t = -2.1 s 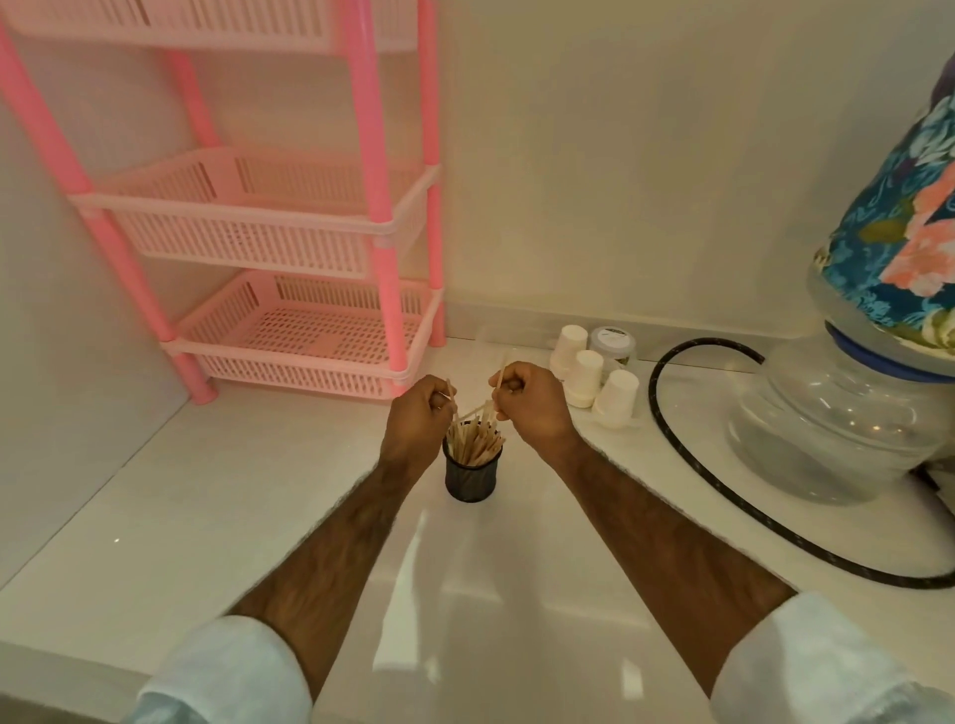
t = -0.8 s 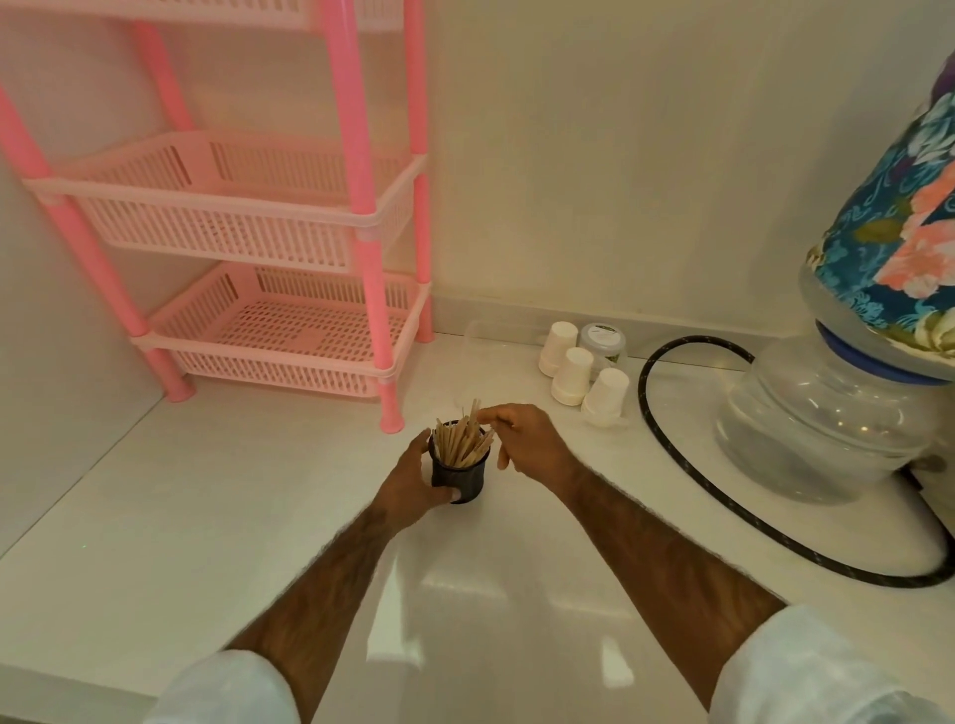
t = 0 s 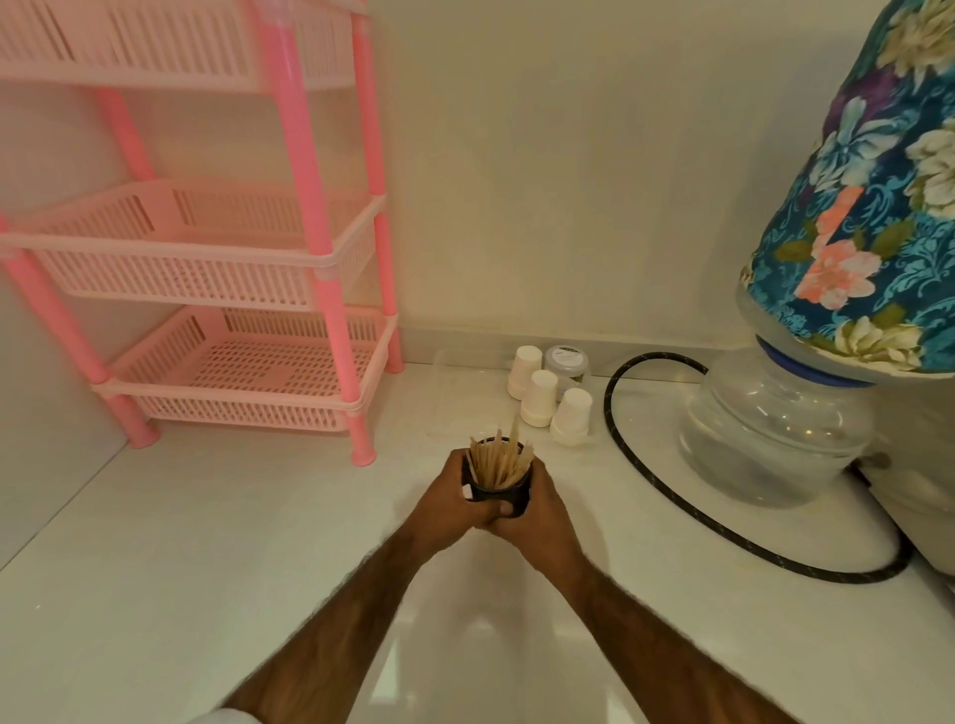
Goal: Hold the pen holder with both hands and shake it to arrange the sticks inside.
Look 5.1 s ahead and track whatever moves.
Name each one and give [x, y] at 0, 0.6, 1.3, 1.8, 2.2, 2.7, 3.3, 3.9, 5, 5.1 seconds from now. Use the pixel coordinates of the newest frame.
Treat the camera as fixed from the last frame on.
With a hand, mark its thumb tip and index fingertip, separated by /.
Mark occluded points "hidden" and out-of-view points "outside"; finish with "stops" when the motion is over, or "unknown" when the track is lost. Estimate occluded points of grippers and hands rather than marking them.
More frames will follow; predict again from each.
black mesh pen holder: [497, 487] [547, 468] [542, 468] [531, 465] [555, 453] [532, 478] [543, 475] [539, 470] [546, 482] [545, 481]
bunch of wooden sticks: [497, 461] [542, 449] [543, 447] [524, 458] [549, 448] [524, 477] [544, 457] [530, 467] [535, 474] [535, 473]
left hand: [505, 510]/[489, 458] [460, 498]/[475, 444] [525, 509]/[496, 441] [557, 506]/[523, 439] [545, 511]/[504, 424] [547, 532]/[526, 442] [546, 523]/[510, 432] [568, 514]/[531, 435] [557, 521]/[537, 451] [559, 517]/[536, 450]
right hand: [476, 522]/[504, 457] [517, 498]/[556, 432] [516, 492]/[556, 424] [506, 505]/[541, 440] [524, 494]/[558, 425] [518, 524]/[530, 441] [529, 505]/[559, 429] [522, 505]/[553, 437] [527, 523]/[543, 445] [524, 526]/[544, 449]

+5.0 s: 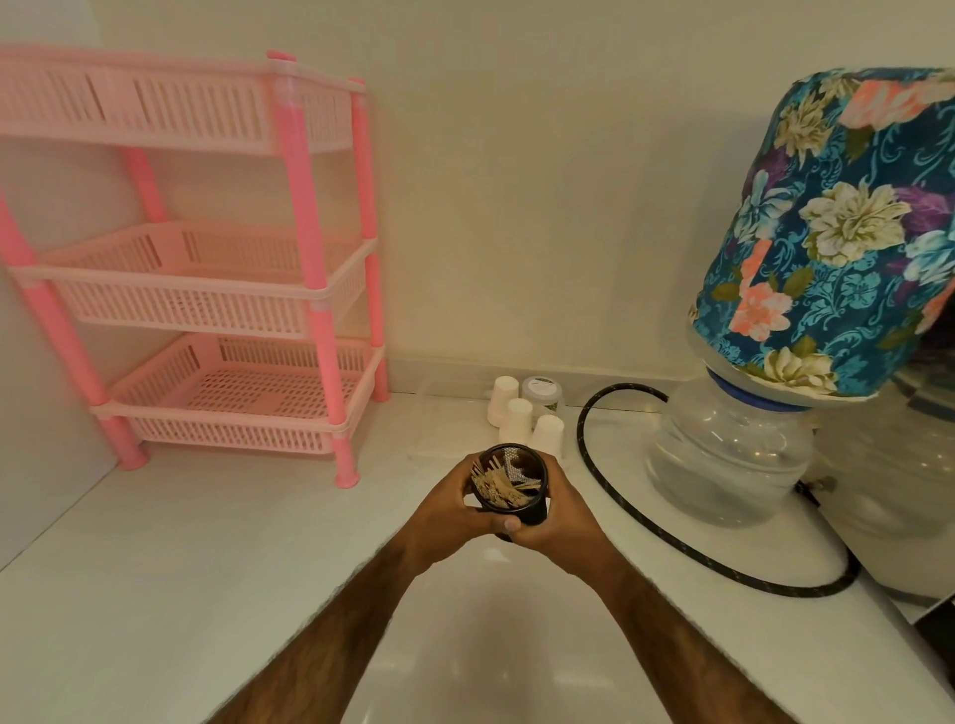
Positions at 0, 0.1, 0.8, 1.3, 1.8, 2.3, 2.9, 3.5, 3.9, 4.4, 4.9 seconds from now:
black mesh pen holder: [510, 490] [510, 489] [487, 484] [462, 457] [441, 481] [486, 455] [503, 463] [457, 407] [449, 384] [444, 381] [444, 389]
bunch of wooden sticks: [501, 484] [502, 483] [483, 474] [458, 458] [436, 480] [488, 449] [499, 466] [451, 399] [447, 377] [441, 376] [439, 381]
left hand: [521, 526]/[505, 464] [522, 522]/[504, 463] [491, 517]/[475, 456] [443, 521]/[434, 442] [442, 527]/[439, 450] [491, 501]/[464, 419] [522, 504]/[495, 443] [457, 422]/[443, 389] [444, 396]/[435, 372] [428, 391]/[429, 373] [424, 401]/[437, 379]
right hand: [494, 528]/[509, 457] [491, 531]/[510, 461] [460, 518]/[490, 451] [437, 491]/[470, 426] [420, 521]/[456, 446] [473, 488]/[493, 421] [488, 495]/[506, 434] [441, 426]/[468, 382] [435, 396]/[464, 366] [434, 393]/[457, 368] [438, 400]/[457, 377]

